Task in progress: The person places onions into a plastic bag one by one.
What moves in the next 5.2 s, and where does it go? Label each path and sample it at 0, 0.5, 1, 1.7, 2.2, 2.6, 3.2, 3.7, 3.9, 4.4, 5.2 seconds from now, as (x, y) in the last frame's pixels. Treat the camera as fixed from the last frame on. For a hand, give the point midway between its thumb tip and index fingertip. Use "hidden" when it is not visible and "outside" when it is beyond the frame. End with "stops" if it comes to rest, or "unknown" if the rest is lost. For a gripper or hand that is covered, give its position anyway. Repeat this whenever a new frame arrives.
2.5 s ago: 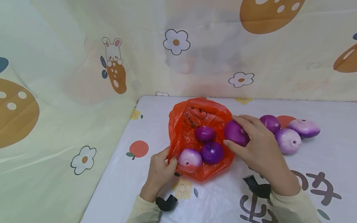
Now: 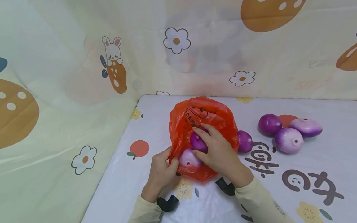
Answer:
purple onion: (200, 140) (189, 138) stops
purple onion: (243, 142) (243, 142) (243, 142) (243, 142) (241, 139) (241, 139) (247, 134) (250, 129) (251, 128) (249, 126) (242, 127)
right hand: (199, 140) (201, 140) (212, 133) (243, 131) (237, 137) (237, 137) (244, 131) (247, 126) (247, 125) (246, 124) (237, 125)

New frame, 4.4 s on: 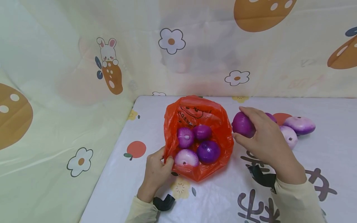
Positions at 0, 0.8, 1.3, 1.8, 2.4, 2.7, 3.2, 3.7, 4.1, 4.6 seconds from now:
purple onion: (244, 125) (236, 126) (227, 128) (218, 132) (209, 138) (204, 140) (201, 142) (198, 143) stops
right hand: (241, 123) (232, 124) (224, 127) (215, 130) (207, 136) (203, 139) (200, 140) (200, 141) (200, 141) (216, 130)

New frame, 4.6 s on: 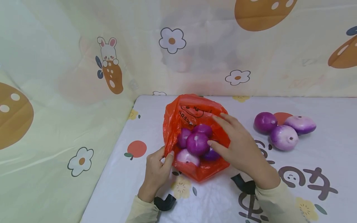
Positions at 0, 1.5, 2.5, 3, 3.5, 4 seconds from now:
pale purple and white onion: (284, 138) (281, 137) (277, 132) (276, 126) (274, 124) (269, 124)
right hand: (217, 129) (277, 128) (274, 129) (273, 121) (271, 118) (265, 117)

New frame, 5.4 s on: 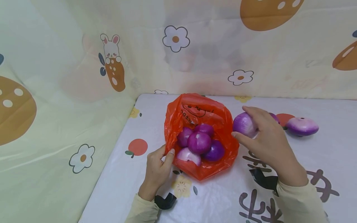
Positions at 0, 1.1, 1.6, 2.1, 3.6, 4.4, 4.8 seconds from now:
pale purple and white onion: (245, 126) (213, 118) (204, 119) (199, 121) (193, 118) stops
dark purple onion: (274, 118) (274, 118) (274, 118) (274, 118) (274, 118) (266, 122) (266, 122)
right hand: (242, 121) (211, 114) (202, 115) (199, 117) (259, 108) (263, 116) (264, 117)

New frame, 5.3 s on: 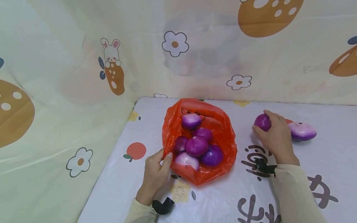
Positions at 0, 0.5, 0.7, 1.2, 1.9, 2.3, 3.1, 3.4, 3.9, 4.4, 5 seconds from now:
dark purple onion: (263, 123) (262, 120) (262, 118) (258, 117) (252, 117) (248, 118) (237, 121) (228, 122) (216, 123) (205, 123) (194, 126)
right hand: (263, 118) (261, 114) (261, 113) (256, 112) (250, 112) (246, 113) (233, 118) (225, 120) (214, 120) (203, 121) (193, 124)

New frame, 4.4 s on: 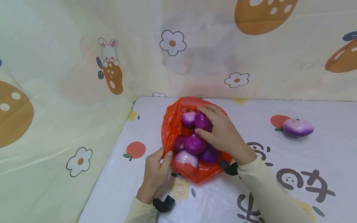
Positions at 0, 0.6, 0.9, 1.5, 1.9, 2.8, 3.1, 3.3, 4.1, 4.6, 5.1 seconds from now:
dark purple onion: (204, 121) (193, 124) (191, 124) (187, 127) stops
flat purple and white onion: (298, 128) (298, 128) (298, 128) (298, 128) (298, 128) (294, 126) (293, 126) (293, 126) (290, 123) (284, 119) (275, 115)
right hand: (202, 119) (192, 123) (191, 122) (201, 123) (243, 114) (292, 117) (292, 121) (292, 122) (288, 119) (282, 115) (272, 112)

